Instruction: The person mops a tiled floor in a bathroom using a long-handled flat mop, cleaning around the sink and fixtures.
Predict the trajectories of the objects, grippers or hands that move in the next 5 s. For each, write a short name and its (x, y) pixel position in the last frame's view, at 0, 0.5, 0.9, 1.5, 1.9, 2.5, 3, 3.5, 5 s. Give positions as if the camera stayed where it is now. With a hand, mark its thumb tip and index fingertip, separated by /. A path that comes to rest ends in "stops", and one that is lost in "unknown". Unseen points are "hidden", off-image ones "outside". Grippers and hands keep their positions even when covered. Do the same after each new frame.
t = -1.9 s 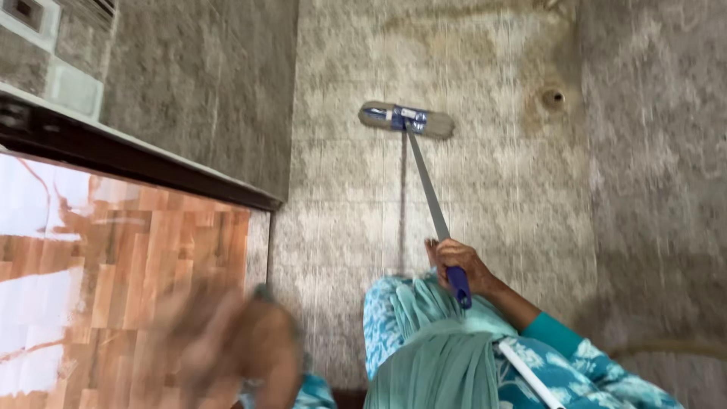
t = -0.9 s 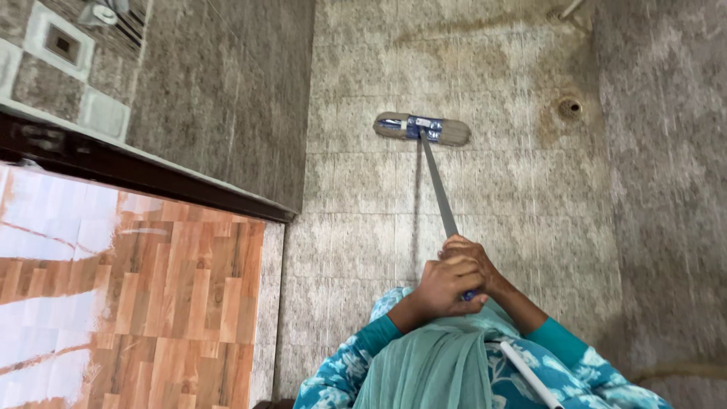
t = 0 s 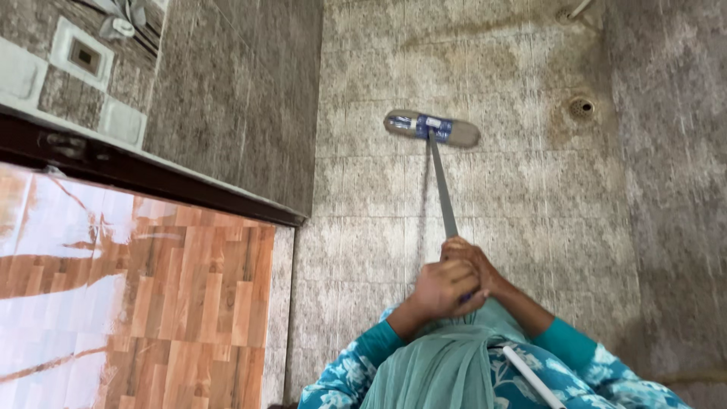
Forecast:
flat mop with grey pole and blue head: (441, 182) (445, 165) (437, 155) (441, 179) (432, 150) (437, 195) (434, 148) (440, 178) (436, 143)
left hand: (483, 295)/(471, 287) (494, 267)/(486, 261) (479, 249)/(472, 247) (502, 292)/(487, 283) (473, 238)/(470, 235) (487, 308)/(466, 302) (474, 246)/(468, 246) (495, 284)/(474, 282) (488, 232)/(482, 229)
right hand: (443, 268)/(442, 262) (454, 246)/(455, 242) (442, 236)/(444, 233) (450, 259)/(453, 255) (438, 224)/(438, 221) (441, 276)/(443, 273) (439, 229)/(441, 226) (450, 250)/(455, 256) (451, 217)/(449, 213)

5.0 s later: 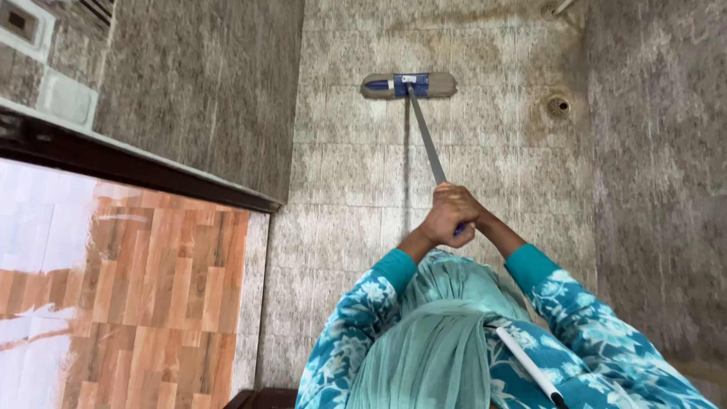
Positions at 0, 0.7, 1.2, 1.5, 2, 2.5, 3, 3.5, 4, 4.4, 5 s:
flat mop with grey pole and blue head: (425, 133) (423, 163) (412, 127) (411, 171) (402, 122) (393, 168) (385, 136) (391, 172) (374, 138) (386, 178) (371, 147)
left hand: (471, 227)/(466, 225) (476, 271)/(463, 263) (451, 221)/(453, 212) (478, 288)/(465, 275) (450, 211)/(450, 205) (472, 273)/(460, 262) (446, 218)/(441, 206) (472, 263)/(461, 249) (451, 218)/(442, 208) (478, 276)/(460, 268) (444, 220)/(434, 217)
right hand: (436, 210)/(434, 206) (436, 235)/(433, 230) (421, 197)/(418, 191) (430, 241)/(432, 243) (414, 190)/(415, 182) (419, 241)/(417, 235) (407, 197)/(402, 193) (424, 240)/(423, 237) (410, 202)/(407, 198) (417, 252)/(420, 247) (403, 212)/(398, 208)

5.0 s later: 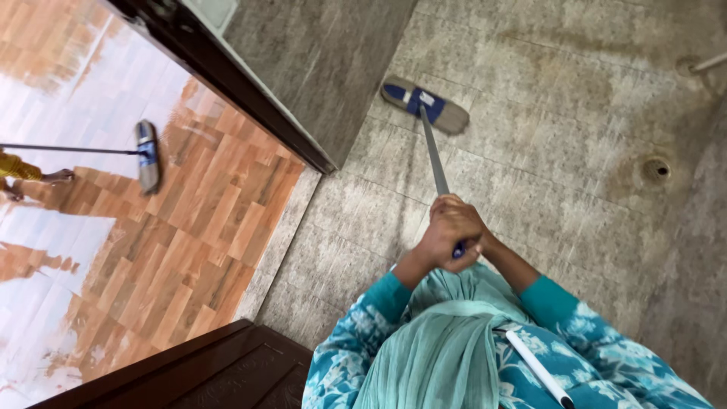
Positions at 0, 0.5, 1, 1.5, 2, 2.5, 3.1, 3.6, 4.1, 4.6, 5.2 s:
flat mop with grey pole and blue head: (433, 151) (435, 174) (428, 138) (429, 178) (429, 157) (420, 173) (421, 140) (416, 183) (423, 146) (420, 192) (425, 152)
left hand: (477, 250)/(469, 243) (477, 287)/(466, 283) (471, 231)/(465, 228) (476, 303)/(468, 291) (463, 268)/(464, 262) (458, 293)/(459, 282) (437, 245)/(434, 241) (437, 299)/(436, 285) (451, 235)/(448, 227) (456, 319)/(447, 308) (452, 255)/(444, 251)
right hand: (438, 226)/(434, 220) (442, 245)/(434, 247) (436, 213)/(440, 209) (440, 253)/(440, 251) (432, 235)/(434, 235) (425, 258)/(420, 251) (414, 217)/(417, 218) (417, 263)/(414, 252) (431, 222)/(428, 210) (426, 279)/(424, 265) (423, 231)/(425, 224)

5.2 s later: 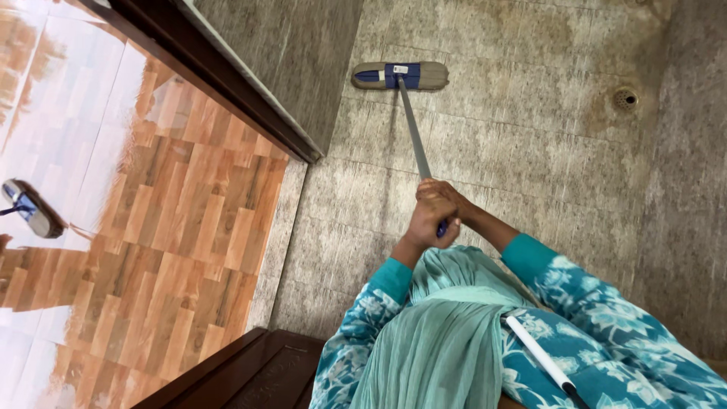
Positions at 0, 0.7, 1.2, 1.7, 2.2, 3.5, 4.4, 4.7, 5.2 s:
flat mop with grey pole and blue head: (412, 128) (412, 137) (414, 156) (411, 153) (421, 171) (423, 156) (426, 156) (422, 136) (437, 159)
left hand: (459, 220)/(451, 219) (449, 223)/(443, 218) (459, 251)/(452, 249) (446, 233)/(442, 230) (469, 270)/(460, 268) (477, 245)/(469, 241) (484, 243)/(479, 237) (472, 201)/(470, 197) (496, 245)/(496, 228)
right hand: (424, 207)/(424, 201) (419, 208)/(419, 202) (424, 228)/(427, 226) (421, 219)/(426, 217) (431, 243)/(427, 238) (440, 231)/(438, 223) (442, 222)/(437, 216) (433, 201)/(431, 191) (459, 259)/(458, 244)

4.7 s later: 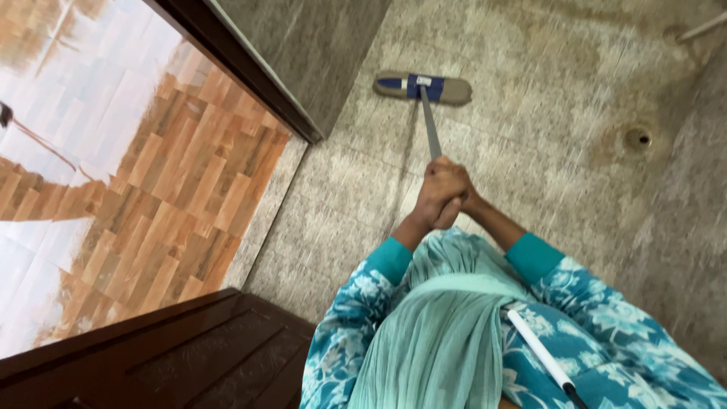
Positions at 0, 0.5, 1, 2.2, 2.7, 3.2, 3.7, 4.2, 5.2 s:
flat mop with grey pole and blue head: (431, 125) (437, 150) (437, 114) (438, 103) (443, 147) (435, 78) (440, 137) (439, 95) (449, 114)
left hand: (463, 199)/(463, 195) (479, 248)/(483, 232) (462, 181)/(463, 170) (439, 165)/(441, 150) (490, 251)/(486, 244) (463, 151)/(455, 146) (499, 227)/(489, 221) (472, 167)/(467, 161) (490, 217)/(493, 202)
right hand: (430, 194)/(430, 183) (437, 253)/(439, 239) (435, 180)/(436, 170) (426, 180)/(438, 187) (450, 250)/(453, 242) (422, 178)/(425, 171) (442, 233)/(447, 226) (422, 179)/(428, 173) (437, 209)/(446, 204)

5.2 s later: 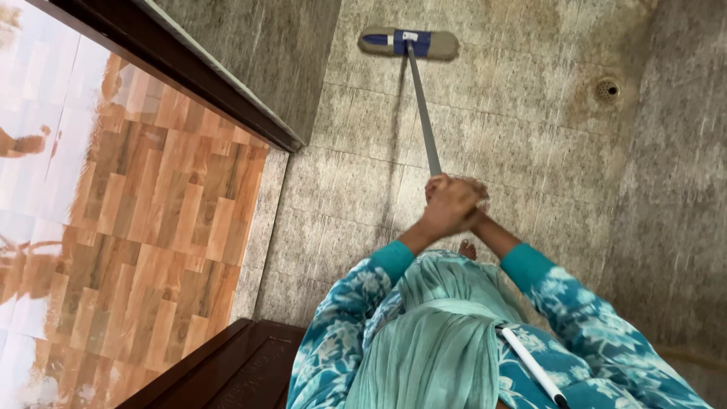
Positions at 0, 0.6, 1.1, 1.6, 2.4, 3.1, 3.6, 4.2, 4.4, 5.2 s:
flat mop with grey pole and blue head: (424, 114) (424, 166) (414, 215) (393, 189) (377, 109) (376, 61) (364, 5) outside outside outside
left hand: (484, 210)/(485, 195) (451, 213)/(449, 197) (471, 252)/(457, 257) (441, 230)/(428, 231) (383, 184)/(366, 166) (408, 134)/(403, 132) (390, 61)/(385, 57) outside outside (410, 3)/outside
right hand: (430, 210)/(438, 204) (433, 261)/(455, 255) (462, 344)/(482, 341) (430, 304)/(440, 301) (379, 189)/(375, 176) (397, 145)/(384, 142) (385, 82)/(370, 77) (394, 8)/(380, 4) outside outside

